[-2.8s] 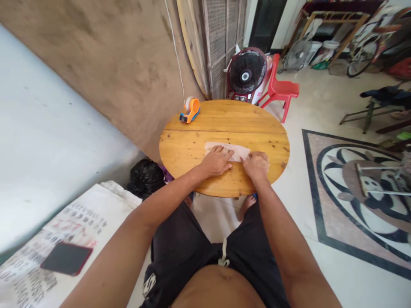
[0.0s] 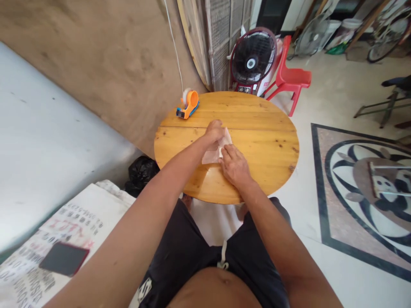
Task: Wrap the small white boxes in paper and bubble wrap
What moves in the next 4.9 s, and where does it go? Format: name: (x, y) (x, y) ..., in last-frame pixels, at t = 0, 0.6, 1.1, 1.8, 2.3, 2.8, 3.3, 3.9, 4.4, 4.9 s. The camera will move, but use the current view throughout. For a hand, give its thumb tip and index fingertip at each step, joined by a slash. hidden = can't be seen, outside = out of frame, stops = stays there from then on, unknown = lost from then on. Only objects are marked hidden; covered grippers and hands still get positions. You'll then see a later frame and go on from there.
pinkish bubble wrap sheet: (217, 147) (216, 145) (215, 145) (218, 144) (219, 142) (220, 142) (221, 141) (224, 138) stops
left hand: (225, 132)/(224, 124) (206, 134)/(202, 124) (207, 165)/(205, 153) (212, 164)/(206, 147) unknown
right hand: (220, 159)/(219, 149) (221, 160)/(219, 149) (220, 160)/(221, 149) (221, 161)/(222, 149) (221, 160)/(222, 149) (222, 161)/(222, 150) (222, 161)/(222, 149) (224, 160)/(221, 149) (226, 160)/(222, 149) (228, 165)/(221, 150)

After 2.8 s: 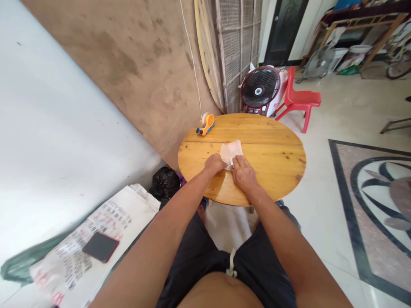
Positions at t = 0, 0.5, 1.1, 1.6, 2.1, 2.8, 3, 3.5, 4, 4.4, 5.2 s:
pinkish bubble wrap sheet: (231, 153) (232, 152) (235, 149) (236, 149) (235, 149) (237, 156) (237, 157) (238, 160) (238, 158) stops
left hand: (225, 166)/(220, 163) (224, 161)/(225, 162) (229, 160)/(230, 161) (233, 171)/(236, 159) (238, 169)/(240, 158) (238, 169)/(241, 159) (238, 168)/(240, 161) (238, 162)/(240, 162) (239, 157)/(241, 156) (239, 157)/(240, 156) (239, 148)/(236, 156)
right hand: (232, 168)/(233, 159) (233, 168)/(232, 159) (234, 168)/(232, 158) (236, 168)/(233, 159) (238, 171)/(232, 159) (235, 152)/(232, 157) (236, 159)/(235, 153) (238, 164)/(237, 159) (240, 160)/(243, 153) (239, 162)/(238, 156) (240, 151)/(247, 148)

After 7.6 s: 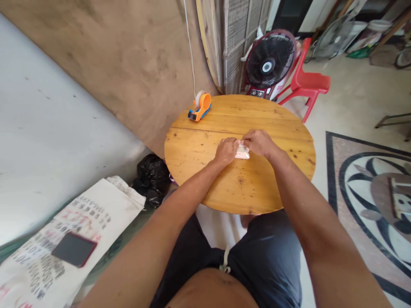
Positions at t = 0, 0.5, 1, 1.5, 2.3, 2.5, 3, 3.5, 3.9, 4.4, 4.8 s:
pinkish bubble wrap sheet: (242, 151) (240, 152) (238, 155) (243, 161) (242, 166) (242, 167) (238, 168) (238, 172) (237, 174) stops
small white box: hidden hidden hidden (243, 161) (242, 166) (242, 167) (238, 168) (238, 172) (237, 174) stops
left hand: (238, 140)/(238, 144) (238, 142)/(239, 144) (240, 159)/(238, 144) (238, 168)/(241, 150) (240, 176)/(241, 152) (240, 176)/(243, 157) (236, 179)/(232, 154) (232, 183)/(234, 159) (232, 184)/(231, 165) (226, 185)/(225, 166) (220, 188)/(221, 171)
right hand: (243, 142)/(242, 145) (243, 156)/(240, 147) (245, 169)/(238, 161) (254, 172)/(257, 158) (245, 174)/(247, 159) (244, 176)/(247, 159) (241, 178)/(245, 161) (243, 181)/(245, 166) (243, 183)/(244, 169) (245, 186)/(252, 169) (251, 190)/(255, 177)

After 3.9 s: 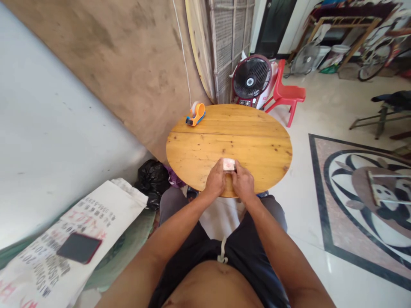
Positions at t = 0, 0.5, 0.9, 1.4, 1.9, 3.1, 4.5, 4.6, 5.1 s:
pinkish bubble wrap sheet: (229, 164) (228, 166) (227, 166) (226, 166) (226, 163) (230, 161) (229, 149) stops
small white box: (229, 164) (228, 166) (227, 166) (226, 166) (226, 164) (229, 165) (230, 156) stops
left hand: (225, 173)/(224, 158) (220, 175)/(218, 159) (216, 177)/(216, 163) (220, 174)/(221, 157) (227, 171)/(225, 152) (231, 171)/(228, 161) (226, 163)/(228, 156) (227, 161)/(228, 154) (223, 156)/(224, 150)
right hand: (234, 172)/(234, 161) (236, 174)/(240, 160) (240, 176)/(243, 166) (234, 174)/(233, 159) (230, 169)/(230, 160) (229, 149)/(228, 149) unknown

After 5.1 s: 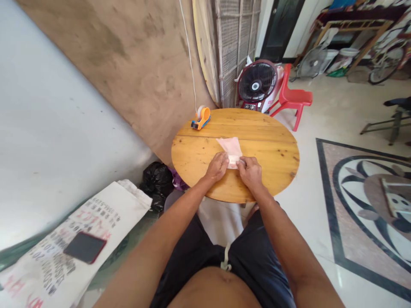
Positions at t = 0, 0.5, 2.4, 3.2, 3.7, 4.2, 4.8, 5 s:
pinkish bubble wrap sheet: (231, 152) (233, 157) (234, 156) (230, 163) (231, 171) (233, 169) stops
left hand: (227, 160)/(228, 155) (219, 161)/(221, 159) unknown
right hand: (239, 162)/(239, 158) (253, 161)/(255, 158) (247, 151)/(244, 149) (239, 179)/(239, 180) (243, 170)/(238, 169) (246, 158)/(247, 151) (249, 149)/(254, 151) (248, 145)/(255, 145)

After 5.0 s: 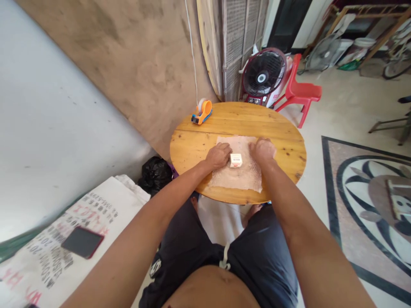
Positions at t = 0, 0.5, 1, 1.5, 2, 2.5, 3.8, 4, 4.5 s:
small white box: (236, 160) (236, 160) (236, 160) (238, 161) (238, 163) (238, 173) (238, 180) stops
left hand: (229, 156)/(231, 154) (229, 160)/(232, 150) (230, 160)/(232, 150) (231, 159)/(233, 150) (232, 159)/(233, 150) (235, 163)/(231, 153) stops
right hand: (252, 143)/(260, 143) (259, 145)/(262, 144) (253, 153)/(252, 153) (240, 163)/(239, 153) (240, 168)/(238, 156) (240, 178)/(234, 166) (239, 187)/(236, 172) (240, 189)/(237, 171) (239, 189)/(236, 175)

